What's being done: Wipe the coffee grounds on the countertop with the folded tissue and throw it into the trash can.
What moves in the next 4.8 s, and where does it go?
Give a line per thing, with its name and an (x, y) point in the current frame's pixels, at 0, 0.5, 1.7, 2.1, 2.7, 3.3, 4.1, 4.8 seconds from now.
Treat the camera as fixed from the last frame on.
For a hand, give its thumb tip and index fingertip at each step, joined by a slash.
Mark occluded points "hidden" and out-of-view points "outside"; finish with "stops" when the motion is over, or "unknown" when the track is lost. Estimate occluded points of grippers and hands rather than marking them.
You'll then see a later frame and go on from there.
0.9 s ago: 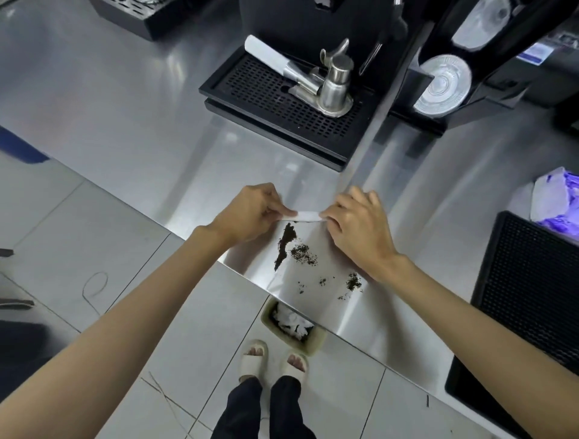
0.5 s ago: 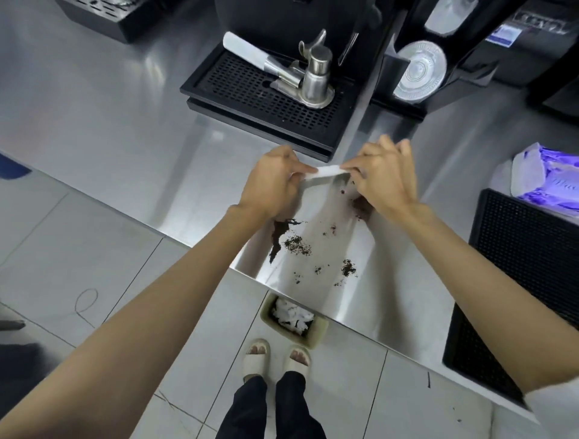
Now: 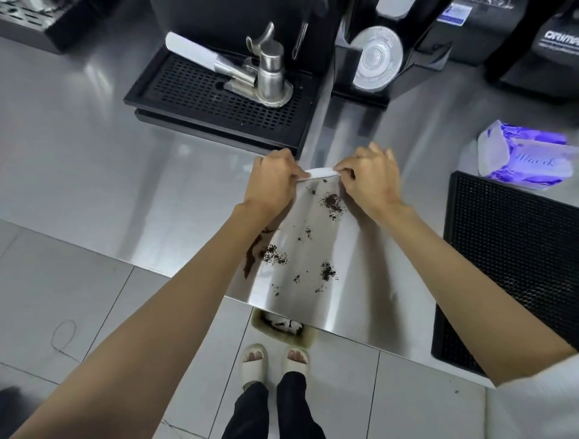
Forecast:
folded white tissue: (320, 173) (302, 224) (340, 249) (296, 257) (253, 222) (237, 229) (261, 269) (290, 235)
dark coffee grounds: (289, 249) (283, 250) (316, 262) (279, 250) (275, 240) (285, 246) stops
left hand: (296, 174)/(306, 170) (267, 214)/(286, 214) (307, 230)/(329, 233) (268, 230)/(293, 239) (214, 221)/(237, 217) (205, 239)/(222, 230) (245, 301)/(256, 280) (261, 251)/(276, 236)
right hand: (346, 162)/(336, 161) (331, 231)/(320, 226) (370, 261)/(363, 253) (307, 286)/(304, 278) (283, 214)/(271, 211) (260, 210)/(249, 211) (262, 238)/(256, 241) (311, 215)/(302, 213)

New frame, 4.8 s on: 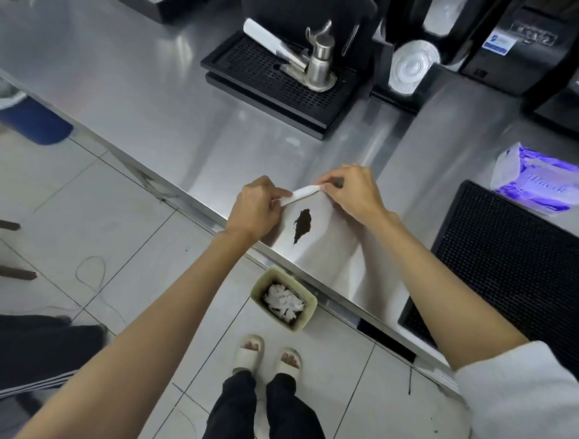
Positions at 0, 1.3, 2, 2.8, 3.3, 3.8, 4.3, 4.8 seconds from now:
folded white tissue: (301, 193) (303, 240) (298, 247) (296, 241) (290, 250) (290, 264) (266, 306) (278, 303)
dark coffee grounds: (302, 224) (313, 251) (311, 252) hidden hidden hidden hidden hidden
left hand: (274, 198)/(289, 191) (272, 241)/(289, 237) (268, 231)/(286, 235) (265, 223)/(281, 226) (258, 235)/(275, 237) (262, 250)/(277, 251) (243, 292)/(250, 291) (263, 298)/(270, 291)
right hand: (323, 180)/(317, 179) (325, 229)/(318, 228) (324, 255)/(321, 250) (321, 248)/(316, 243) (316, 256)/(310, 252) (317, 271)/(312, 267) (286, 322)/(285, 311) (291, 317)/(291, 310)

